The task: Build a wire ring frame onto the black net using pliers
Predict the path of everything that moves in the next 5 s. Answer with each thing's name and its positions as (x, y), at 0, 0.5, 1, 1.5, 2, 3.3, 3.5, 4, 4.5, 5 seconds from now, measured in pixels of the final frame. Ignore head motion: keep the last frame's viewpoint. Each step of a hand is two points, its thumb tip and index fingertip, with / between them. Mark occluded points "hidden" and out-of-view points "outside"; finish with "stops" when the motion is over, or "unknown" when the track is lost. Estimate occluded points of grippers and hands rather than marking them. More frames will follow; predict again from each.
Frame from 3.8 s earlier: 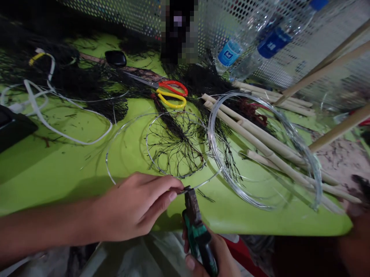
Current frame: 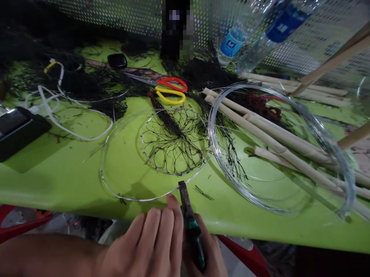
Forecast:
left hand: (170, 225)/(174, 208) (157, 221)/(172, 198) (179, 203)/(174, 212) (170, 180)/(164, 193) (163, 222)/(172, 208) (178, 192)/(175, 196) (169, 182)/(170, 187) (161, 196)/(166, 203) (176, 179)/(167, 184) (165, 212)/(179, 196)
right hand: (179, 241)/(183, 215) (184, 239)/(186, 215) (184, 239)/(180, 217) (189, 245)/(180, 219) (184, 244)/(179, 211) (188, 244)/(186, 217) (189, 245)/(187, 215) (189, 242)/(180, 219) (189, 244)/(182, 220) (186, 244)/(183, 217)

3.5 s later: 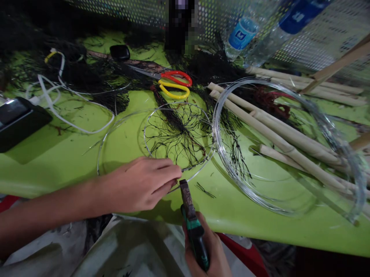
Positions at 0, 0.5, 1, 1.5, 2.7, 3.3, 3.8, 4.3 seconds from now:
green-handled pliers: (193, 224) (192, 224) (190, 222) (193, 221) (190, 217) (185, 209) (186, 213) (187, 218)
left hand: (171, 178)/(172, 183) (162, 191)/(167, 198) (178, 175)/(168, 179) (166, 208)/(180, 192) (168, 188)/(176, 185) (173, 190)/(176, 185) (176, 177)/(168, 181) (164, 184)/(175, 180)
right hand: (189, 241)/(187, 212) (189, 239)/(181, 216) (189, 240)/(182, 217) (186, 241)/(183, 214) (189, 238)/(181, 220) (187, 238)/(180, 225) (189, 238)/(182, 225) (188, 241)/(181, 222)

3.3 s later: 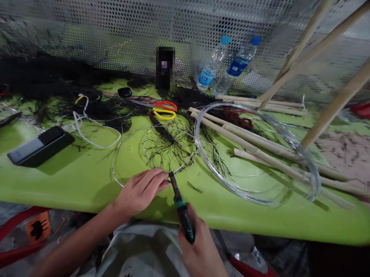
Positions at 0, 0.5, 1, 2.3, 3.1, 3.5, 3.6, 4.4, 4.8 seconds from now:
green-handled pliers: (180, 205) (181, 208) (183, 213) (178, 188) (175, 194) (176, 194) (177, 194) (177, 193) (180, 194)
large silver wire ring: (155, 154) (156, 155) (155, 155) (148, 143) (149, 150) stops
left hand: (167, 181)/(169, 177) (169, 172)/(163, 176) (161, 180)/(168, 174) (165, 170)/(163, 169) (161, 158)/(157, 169) (157, 164)/(162, 162) (154, 164)/(161, 165) (149, 168)/(157, 164) (153, 172)/(162, 166)
right hand: (184, 230)/(177, 219) (185, 229)/(178, 218) (185, 233)/(178, 216) (181, 212)/(178, 207) (181, 217)/(177, 210) (181, 217)/(178, 211) (181, 217)/(179, 212) (180, 217)/(177, 211) (182, 216)/(181, 211)

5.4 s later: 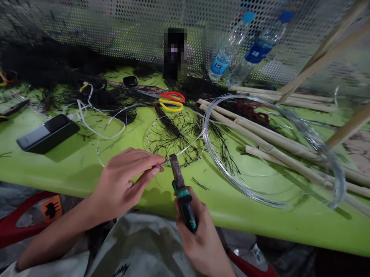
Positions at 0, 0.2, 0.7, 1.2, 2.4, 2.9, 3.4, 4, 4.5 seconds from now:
green-handled pliers: (182, 192) (182, 191) (184, 187) (178, 188) (179, 191) (176, 189) (183, 188) (180, 193) (180, 192)
left hand: (157, 167)/(166, 163) (157, 167)/(166, 163) (159, 160)/(166, 159) (163, 166)/(162, 164) (160, 170)/(165, 165) (166, 154)/(161, 158) (159, 169)/(159, 165) (156, 162)/(162, 163) (163, 164)/(164, 163)

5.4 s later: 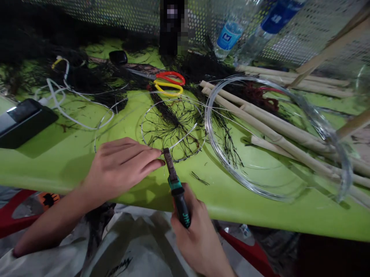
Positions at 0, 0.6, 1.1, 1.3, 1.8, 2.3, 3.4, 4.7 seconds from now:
left hand: (159, 163)/(162, 160) (159, 151)/(155, 160) (152, 165)/(152, 175) (147, 158)/(156, 157) (150, 155)/(154, 156) (153, 159)/(156, 158) (152, 161)/(164, 158) (147, 159)/(159, 164)

